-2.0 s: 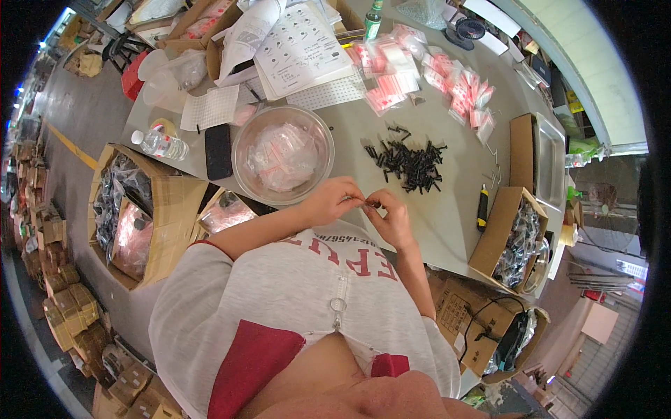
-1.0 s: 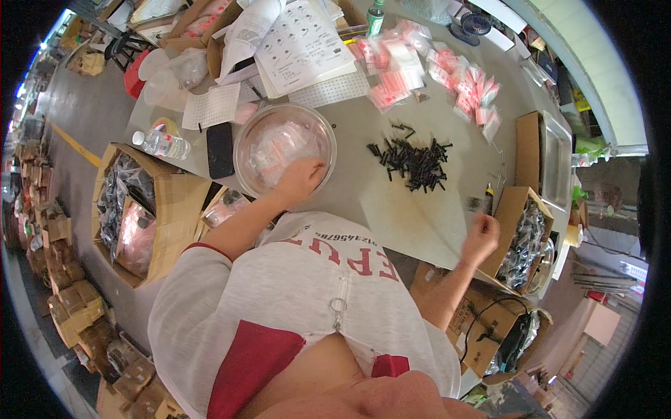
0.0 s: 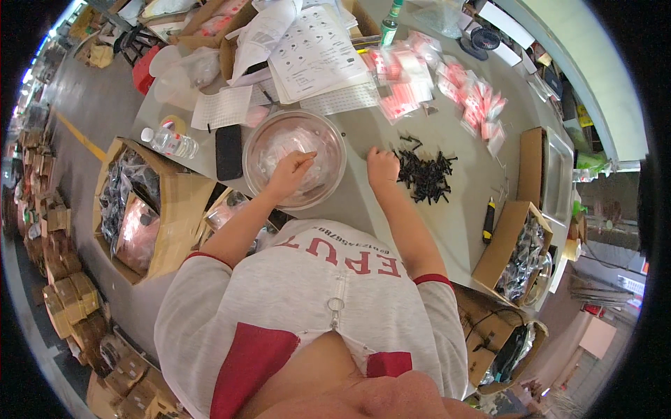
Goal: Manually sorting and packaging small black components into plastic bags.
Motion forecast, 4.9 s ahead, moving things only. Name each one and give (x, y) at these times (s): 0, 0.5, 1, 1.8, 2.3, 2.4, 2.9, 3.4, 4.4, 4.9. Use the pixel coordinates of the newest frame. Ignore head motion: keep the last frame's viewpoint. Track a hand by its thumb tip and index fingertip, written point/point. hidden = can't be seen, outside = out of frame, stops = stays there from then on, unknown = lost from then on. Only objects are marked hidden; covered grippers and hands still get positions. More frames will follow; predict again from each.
small clear zip bag: (315, 160) (337, 189) (361, 207) (357, 205) (351, 203) (349, 204) (350, 200) (354, 197) (351, 213) (347, 208)
bunch of black screws: (376, 178) (365, 192) (385, 203) hidden hidden hidden hidden hidden hidden hidden
bunch of black screws: hidden hidden hidden (398, 180) (398, 179) (401, 178) (385, 194) stops
left hand: (311, 163)/(312, 155) (340, 184)/(340, 186) (368, 222)/(366, 214) (367, 216)/(363, 210) (363, 218)/(358, 209) (362, 219)/(357, 208) (362, 212)/(360, 207) (364, 213)/(367, 199) (360, 229)/(368, 214) (357, 225)/(367, 212)
right hand: (376, 159)/(380, 155) (366, 199)/(367, 192) (383, 204)/(386, 197) (396, 191)/(400, 184) (397, 186)/(400, 182) (397, 188)/(400, 181) (385, 200)/(389, 185) stops

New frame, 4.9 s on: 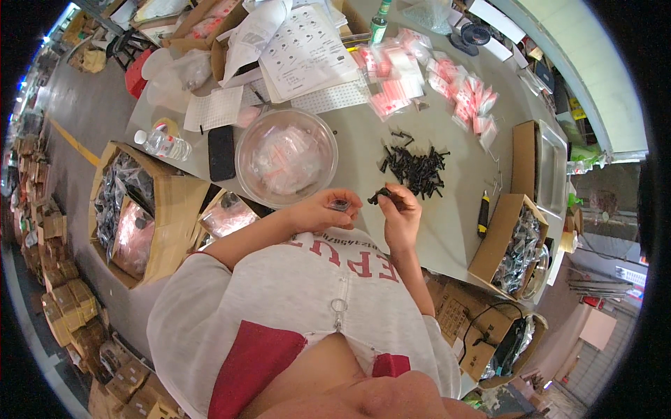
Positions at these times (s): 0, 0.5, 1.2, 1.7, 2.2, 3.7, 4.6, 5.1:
small clear zip bag: (340, 205) (341, 206) (345, 198) (342, 197) (342, 209) (360, 210) (359, 214) (356, 217)
bunch of black screws: (380, 195) (378, 195) (349, 190) (345, 192) (346, 188) hidden hidden hidden
left hand: (350, 222)/(360, 208) (352, 212)/(354, 209) (357, 213)/(359, 203) (358, 208)/(360, 201) (361, 202)/(361, 203) (371, 197)/(377, 202) (371, 199)/(381, 195) (368, 218)/(384, 201)
right hand: (379, 197)/(384, 185) (377, 197)/(382, 185) (351, 191)/(350, 180) (348, 191)/(346, 186) (357, 185)/(350, 189) (376, 192)/(381, 191) (378, 196)/(385, 192) (365, 213)/(364, 201)

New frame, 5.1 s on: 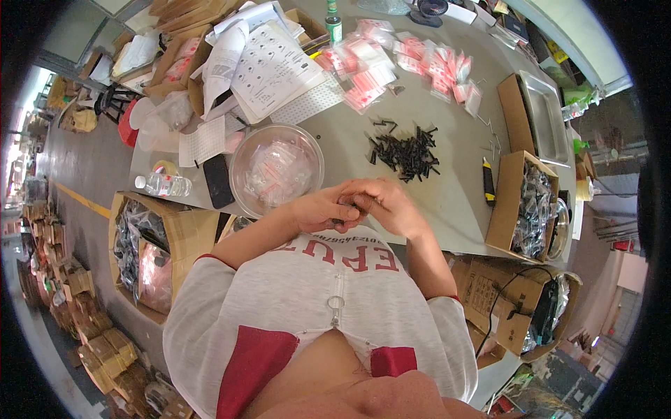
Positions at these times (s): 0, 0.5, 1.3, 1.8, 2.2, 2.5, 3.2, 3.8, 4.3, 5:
small clear zip bag: (346, 212) (346, 211) (364, 199) (368, 202) (365, 205) (369, 206) (397, 216) (463, 222) hidden hidden
left hand: (356, 210)/(372, 190) (354, 226)/(372, 173) (360, 202)/(366, 189) (358, 200)/(362, 198) (360, 205)/(359, 200) (362, 206)/(362, 202) (392, 213)/(393, 209) (395, 204)/(395, 199) (286, 192)/(280, 187) (291, 178)/(284, 176)
right hand: (354, 206)/(349, 195) (361, 219)/(352, 205) (368, 208)/(374, 203) (372, 208)/(380, 197) (372, 206)/(373, 199) (378, 209)/(379, 201) (404, 217)/(408, 212) (475, 224)/(477, 219) (522, 179)/(531, 173) (512, 204)/(525, 196)

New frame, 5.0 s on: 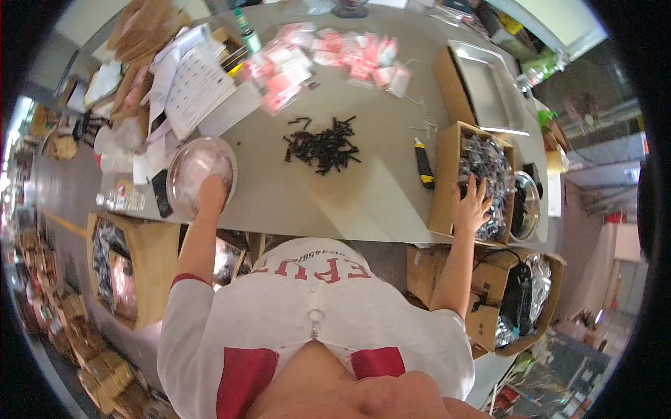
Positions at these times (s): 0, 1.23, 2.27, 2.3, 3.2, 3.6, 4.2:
small clear zip bag: hidden (220, 180) (266, 199) (267, 199) (238, 205) (242, 219) (266, 201)
bunch of black screws: hidden hidden (351, 172) (344, 173) (291, 217) (284, 209) (273, 195)
left hand: (227, 183)/(221, 183) (221, 177)/(220, 176) (276, 209)/(275, 205) (278, 211)/(277, 205) (249, 207)/(246, 207) (253, 223)/(249, 221) (279, 210)/(285, 197)
right hand: (457, 185)/(475, 175) (375, 169)/(378, 166) (346, 176)/(353, 170) (339, 176)/(346, 170) (294, 222)/(290, 215) (282, 227)/(283, 225) (269, 202)/(267, 193)

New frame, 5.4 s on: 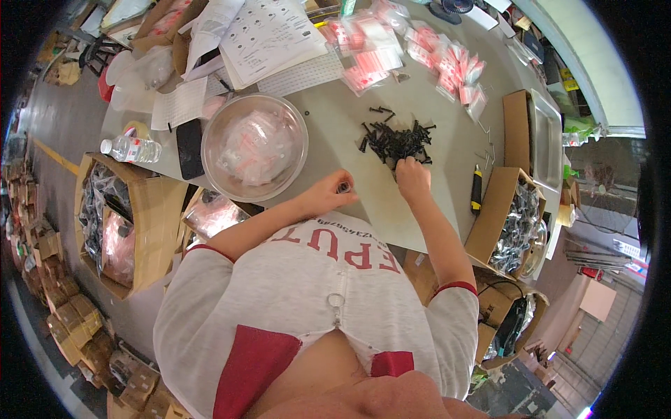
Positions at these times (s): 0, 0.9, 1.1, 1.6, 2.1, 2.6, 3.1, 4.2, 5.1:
small clear zip bag: (344, 188) (341, 191) (340, 192) (344, 197) (341, 200) (357, 189) (362, 193) (363, 198) hidden
bunch of black screws: (403, 161) (378, 177) (355, 191) (356, 194) hidden hidden hidden hidden hidden
left hand: (355, 199)/(351, 189) (351, 205)/(351, 194) (351, 205)/(353, 192) (354, 210)/(356, 195) (356, 187)/(357, 198) (361, 202)/(373, 191) (358, 191)/(358, 186) (358, 193)/(358, 189) (252, 170)/(249, 163)
right hand: (404, 174)/(405, 171) (372, 183)/(372, 176) (347, 198)/(347, 191) (353, 195)/(351, 185) (356, 184)/(353, 179) (363, 201)/(365, 194) (368, 197)/(372, 190) (372, 199)/(373, 194) (416, 188)/(421, 182)

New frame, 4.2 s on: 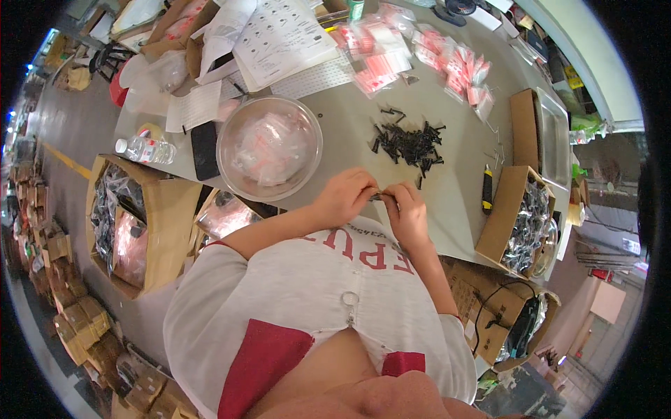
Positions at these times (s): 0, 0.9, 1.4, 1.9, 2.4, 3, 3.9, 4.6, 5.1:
small clear zip bag: hidden hidden (267, 156) (330, 164) (347, 178) (360, 191) (354, 183) (359, 193) (358, 200)
bunch of black screws: hidden (425, 184) (426, 172) (429, 155) (427, 159) (362, 188) hidden hidden hidden
bunch of black screws: hidden hidden hidden hidden hidden hidden (427, 173) (372, 187) hidden
left hand: (372, 191)/(373, 187) (267, 171)/(264, 164) (268, 154)/(268, 150) (326, 158)/(323, 158) (360, 191)/(356, 187) (376, 201)/(383, 189) (368, 191)/(364, 187) (374, 206)/(385, 189) (373, 219)/(385, 195)
right hand: (386, 197)/(387, 192) (429, 188)/(433, 183) (423, 179)/(429, 171) (426, 166)/(433, 157) (419, 163)/(424, 150) (371, 189)/(371, 177) (425, 176)/(430, 162) (368, 192)/(367, 182) (372, 214)/(367, 199)

